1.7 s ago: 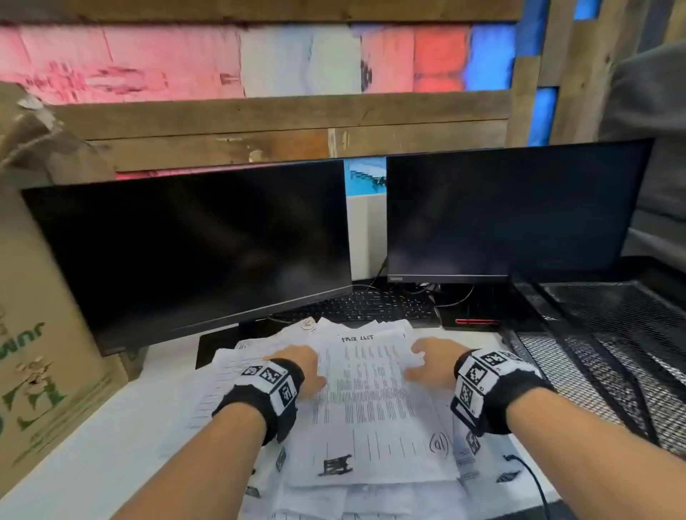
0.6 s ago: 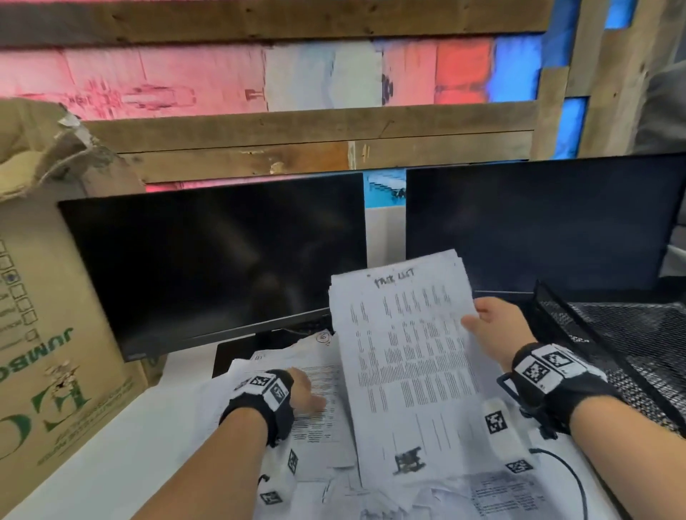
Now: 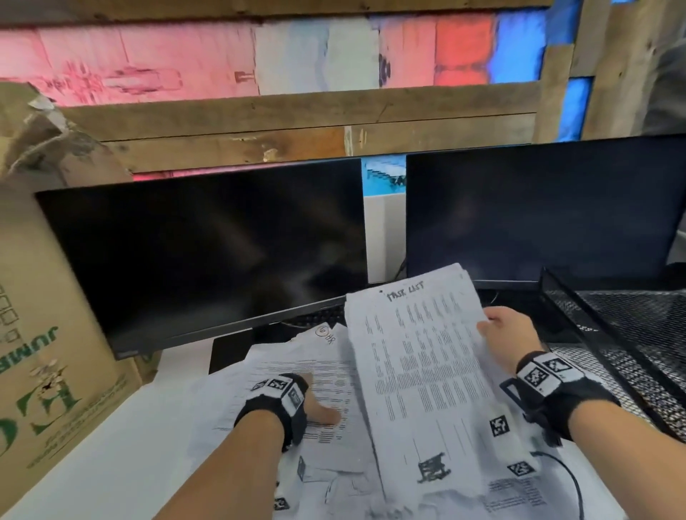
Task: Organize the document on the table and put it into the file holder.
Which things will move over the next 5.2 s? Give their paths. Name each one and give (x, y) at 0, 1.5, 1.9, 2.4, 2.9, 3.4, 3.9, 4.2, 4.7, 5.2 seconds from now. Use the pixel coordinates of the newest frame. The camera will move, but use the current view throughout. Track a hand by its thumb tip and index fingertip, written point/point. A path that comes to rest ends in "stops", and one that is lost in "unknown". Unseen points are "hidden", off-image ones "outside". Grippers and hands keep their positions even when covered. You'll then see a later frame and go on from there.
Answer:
stack of TASK LIST papers: (423, 384) (435, 323) (434, 327) (460, 350) (425, 374) (431, 282) (426, 317) (440, 304) (455, 335) (445, 335)
left hand: (339, 416)/(315, 371) (328, 255)/(327, 263) (351, 295)/(364, 298) (348, 381)/(330, 362) (359, 290)/(368, 291) (377, 266)/(372, 253) (370, 315)/(363, 313) (370, 293)/(367, 279) (380, 315)/(387, 310) (372, 316)/(376, 304)
right hand: (486, 323)/(472, 320) (492, 296)/(487, 303) (500, 299)/(491, 295) (522, 306)/(512, 302) (460, 309)/(451, 302) (503, 268)/(509, 257) (485, 325)/(480, 317) (500, 310)/(494, 301) (519, 309)/(502, 309) (514, 317)/(500, 313)

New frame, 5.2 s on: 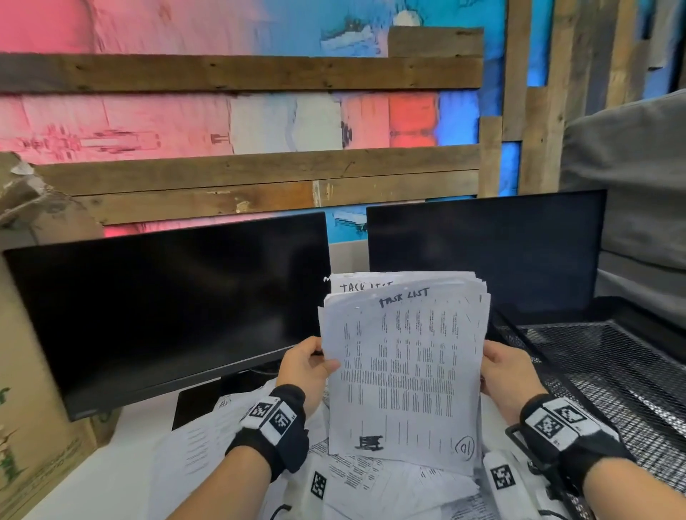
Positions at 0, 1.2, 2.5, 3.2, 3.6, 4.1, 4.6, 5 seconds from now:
stack of TASK LIST papers: (404, 373) (392, 365) (374, 344) (534, 246) (671, 346) (661, 383) (583, 369) (583, 369)
left hand: (337, 358)/(340, 347) (336, 343)/(329, 335) (322, 371)/(321, 354) (457, 284)/(463, 277) (611, 368)/(580, 344) (602, 394)/(572, 383) (528, 345)/(512, 359) (389, 408)/(368, 409)
right hand: (464, 353)/(452, 349) (457, 311)/(444, 324) (434, 390)/(423, 355) (634, 282)/(607, 267) outside outside (622, 331)/(613, 342) (472, 388)/(472, 400)

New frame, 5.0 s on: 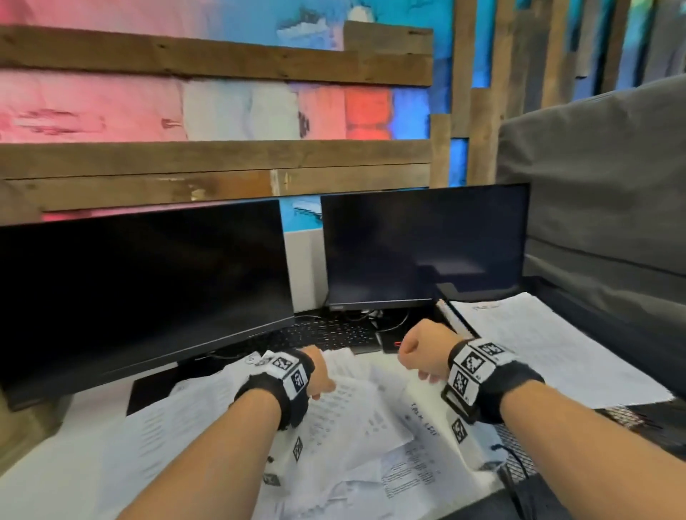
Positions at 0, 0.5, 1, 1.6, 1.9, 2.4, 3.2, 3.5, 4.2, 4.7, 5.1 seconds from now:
printed sheet headed Task: (348, 418) (348, 418) (348, 418) (317, 366) (314, 353) (332, 416) (334, 430) (354, 412) (371, 376) (361, 371) (337, 309)
printed sheet marked 6 HR: (214, 388) (214, 388) (214, 388) (243, 337) (268, 320) (330, 359) (323, 394) (313, 376) (315, 415) (300, 430) (281, 345)
left hand: (335, 379)/(317, 381) (307, 429)/(297, 410) (251, 434)/(250, 409) (226, 326)/(228, 327) (254, 321)/(257, 327) (325, 368)/(325, 370) (294, 416)/(297, 411) (293, 412)/(298, 412) (311, 388)/(316, 321) (280, 365)/(281, 361) (221, 306)/(220, 302)
right hand: (407, 356)/(406, 366) (358, 396)/(373, 393) (357, 383)/(357, 374) (388, 326)/(381, 321) (393, 309)/(388, 307) (387, 364)/(369, 362) (382, 391)/(374, 394) (392, 360)/(380, 364) (401, 349)/(394, 352) (395, 350)/(384, 349) (380, 311)/(370, 303)

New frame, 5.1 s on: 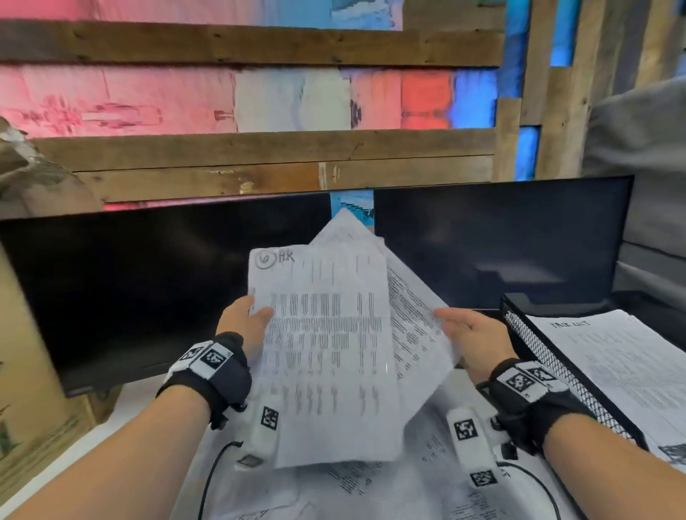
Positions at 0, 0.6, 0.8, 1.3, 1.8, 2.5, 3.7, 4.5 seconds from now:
printed sheet headed Task: (413, 327) (404, 231) hidden hidden hidden hidden hidden hidden
printed sheet marked 6 HR: (325, 348) (340, 309) (349, 342) (377, 333) (394, 345) (391, 365) (407, 315) (375, 257)
papers marked 10 H.R.: (206, 427) (206, 427) (206, 427) (206, 427) (218, 414) (290, 376) (368, 430) (359, 362)
left hand: (267, 306)/(265, 301) (281, 288)/(258, 277) (311, 324)/(296, 304) (270, 460)/(296, 442) (301, 456)/(300, 446) (295, 391)/(306, 394) (355, 422)/(351, 387) (337, 350)/(325, 331)
right hand: (444, 323)/(433, 313) (401, 343)/(404, 322) (390, 373)/(388, 343) (420, 358)/(407, 337) (433, 368)/(426, 347) (426, 380)/(420, 361) (429, 410)/(424, 388) (405, 368)/(419, 329)

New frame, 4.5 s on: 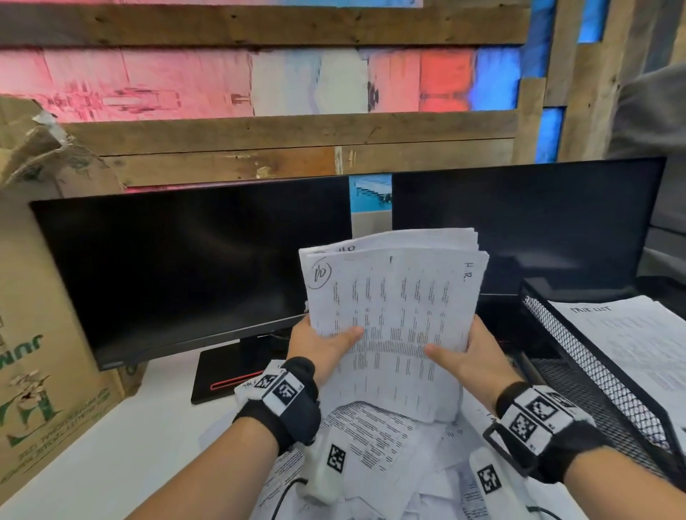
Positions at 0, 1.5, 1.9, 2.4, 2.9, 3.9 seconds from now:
printed sheet headed Task: hidden (494, 308) (504, 314) outside outside hidden
printed sheet marked 6 HR: (397, 239) (350, 233) (364, 223) (487, 192) (516, 187) (576, 261)
papers marked 10 H.R.: (391, 332) (364, 334) (375, 330) (513, 309) (522, 304) (409, 279)
left hand: (358, 329)/(346, 311) (321, 338)/(316, 328) (330, 332)/(326, 321) (449, 293)/(445, 286) (463, 287)/(457, 277) (361, 269)/(369, 269)
right hand: (425, 348)/(439, 311) (534, 315)/(525, 326) (521, 311)/(507, 318) outside outside (651, 242)/(638, 249)

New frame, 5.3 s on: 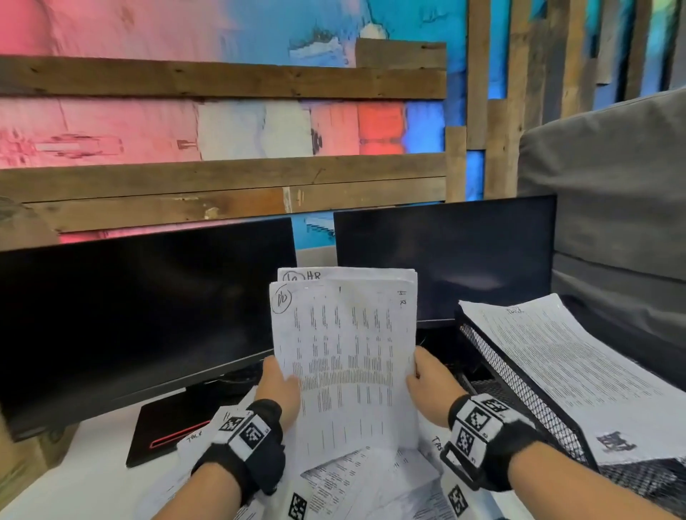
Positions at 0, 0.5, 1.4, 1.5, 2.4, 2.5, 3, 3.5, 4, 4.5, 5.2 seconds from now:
printed sheet headed Task: (563, 365) (563, 365) (563, 365) (563, 365) (563, 365) (563, 365) (563, 365) (575, 374) (537, 356) stops
papers marked 10 H.R.: (345, 370) (424, 420) (502, 477) (515, 474) (551, 457) (579, 485) (580, 495) stops
left hand: (291, 376)/(290, 363) (357, 389)/(359, 379) (419, 426)/(425, 424) (434, 429)/(439, 427) (514, 433)/(508, 434) (520, 433)/(532, 451) (488, 379)/(495, 370) (496, 371)/(494, 331) (488, 363)/(480, 335) (370, 363)/(378, 368) outside/(258, 495)
right hand: (411, 372)/(399, 363) (489, 335)/(472, 323) (536, 382)/(565, 397) (535, 383)/(566, 402) (620, 420)/(610, 418) (628, 424)/(617, 422) (642, 440)/(612, 401) (642, 440)/(632, 426) (607, 403)/(591, 390) (466, 348)/(464, 358) (352, 462)/(358, 436)

